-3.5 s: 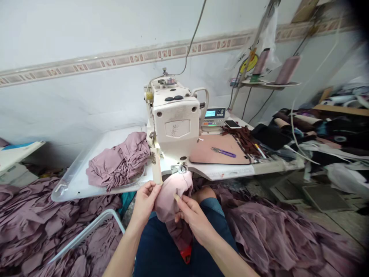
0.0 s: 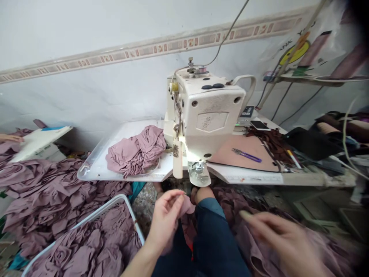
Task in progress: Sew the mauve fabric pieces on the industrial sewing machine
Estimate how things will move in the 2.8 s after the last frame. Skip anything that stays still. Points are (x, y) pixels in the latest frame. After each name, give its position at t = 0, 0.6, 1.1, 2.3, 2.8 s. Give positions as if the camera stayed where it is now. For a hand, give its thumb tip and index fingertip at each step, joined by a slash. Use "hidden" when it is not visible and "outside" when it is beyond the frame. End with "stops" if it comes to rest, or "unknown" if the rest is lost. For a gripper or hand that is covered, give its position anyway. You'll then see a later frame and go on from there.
mauve fabric piece: (183, 214) (203, 233) (196, 216) (201, 196) (186, 197)
left hand: (182, 195)/(182, 193) (195, 219)/(190, 224) (191, 200)/(195, 202) (195, 164)/(187, 168) (173, 180)/(170, 185)
right hand: (242, 220)/(243, 224) (196, 225)/(196, 228) (207, 204)/(210, 216) (214, 169)/(213, 175) (208, 194)/(199, 202)

